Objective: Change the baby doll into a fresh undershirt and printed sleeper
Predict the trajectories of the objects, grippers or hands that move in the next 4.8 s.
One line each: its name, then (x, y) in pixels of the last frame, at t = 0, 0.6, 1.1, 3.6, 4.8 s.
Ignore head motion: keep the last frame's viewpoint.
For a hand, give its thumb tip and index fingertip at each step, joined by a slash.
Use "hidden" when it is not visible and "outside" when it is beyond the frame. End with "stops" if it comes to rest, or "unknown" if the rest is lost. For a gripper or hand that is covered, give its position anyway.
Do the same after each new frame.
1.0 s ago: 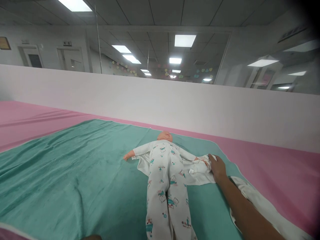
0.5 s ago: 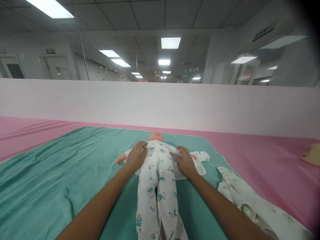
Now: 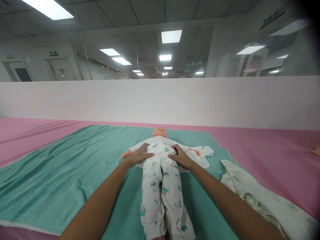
white baby pants with teal print: (162, 183) (166, 188) (168, 194) hidden (118, 178)
left hand: (152, 154)/(151, 146) (147, 161)/(149, 160) (144, 180)/(140, 185) unknown
right hand: (169, 155)/(171, 149) (174, 155)/(173, 157) (177, 175)/(180, 180) outside (159, 134)/(157, 138)

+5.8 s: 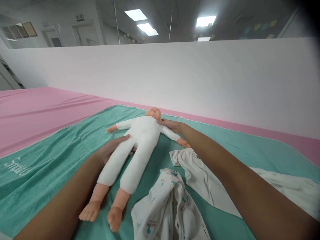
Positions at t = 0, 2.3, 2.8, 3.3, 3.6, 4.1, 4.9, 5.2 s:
baby doll with white cloth body: (143, 134) (148, 141) stops
cream printed long-sleeve baby top: (285, 187) (285, 187) (285, 187) hidden hidden hidden outside outside
right hand: (162, 120)/(161, 120) outside unknown

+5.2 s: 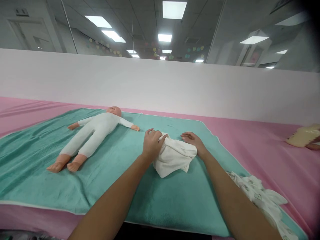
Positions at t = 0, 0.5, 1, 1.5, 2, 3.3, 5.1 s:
cream printed long-sleeve baby top: (174, 155) (172, 162) hidden (139, 211) (158, 153) (160, 138) (143, 133)
left hand: (166, 136)/(162, 141) (166, 154)/(161, 149) (142, 120)/(142, 114) (100, 140)/(105, 140) (138, 131)/(136, 130) (157, 149)/(156, 150) (92, 120)/(95, 124)
right hand: (184, 138)/(184, 134) (189, 140)/(194, 143) (220, 170)/(219, 133) (191, 160)/(191, 165) (186, 136)/(189, 139) (184, 148)/(184, 150) (106, 120)/(109, 118)

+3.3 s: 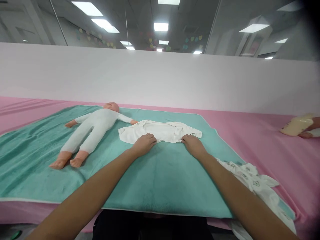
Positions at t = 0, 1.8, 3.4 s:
baby doll with white cloth body: (100, 121) (97, 118) (169, 136)
cream printed long-sleeve baby top: (160, 131) (143, 127) (143, 127)
left hand: (157, 142)/(156, 144) (90, 117)/(93, 121) (147, 126)/(145, 120)
right hand: (184, 141)/(184, 143) (104, 116)/(107, 114) (189, 131)/(186, 131)

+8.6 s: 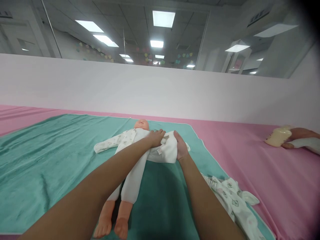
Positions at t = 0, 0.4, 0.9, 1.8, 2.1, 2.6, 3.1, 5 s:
baby doll with white cloth body: (139, 138) (134, 149) (134, 149) (134, 149) (134, 149) (134, 149) (134, 149) (135, 147)
cream printed long-sleeve baby top: (164, 148) (153, 141) (145, 142) (147, 141) (146, 140) (147, 141) (149, 137) (142, 139)
left hand: (163, 142)/(166, 135) (145, 128)/(148, 128) (131, 135)/(129, 133) (139, 132)/(140, 130) (134, 130)/(133, 130) (147, 131)/(143, 131) (145, 124)/(145, 125) (121, 153)/(127, 147)
right hand: (174, 133)/(170, 133) (147, 153)/(144, 138) (137, 158)/(132, 153) (135, 159)/(137, 157) (136, 157)/(138, 157) (133, 160)/(133, 154) (136, 156)/(142, 143) (149, 150)/(152, 150)

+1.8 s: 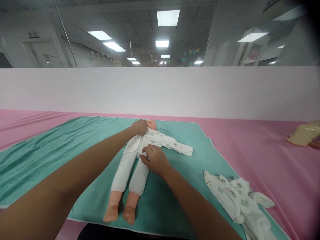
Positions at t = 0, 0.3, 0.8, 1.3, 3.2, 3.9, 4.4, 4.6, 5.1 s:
baby doll with white cloth body: (141, 147) (141, 147) (141, 147) (141, 147) (141, 144) (137, 153) stops
cream baby pants with green print: (240, 202) (240, 202) (240, 202) (240, 202) (240, 202) (240, 202) outside outside hidden
left hand: (146, 131)/(146, 129) (141, 129)/(140, 129) (153, 130)/(149, 129) (151, 123)/(150, 124) (129, 150)/(134, 144) (132, 153)/(129, 159) (115, 189)/(116, 197) unknown
right hand: (141, 156)/(143, 154) (142, 154)/(144, 153) (139, 157)/(139, 151) (142, 153)/(147, 141) (155, 148)/(158, 148) (196, 191)/(198, 187) (223, 198)/(232, 203) unknown

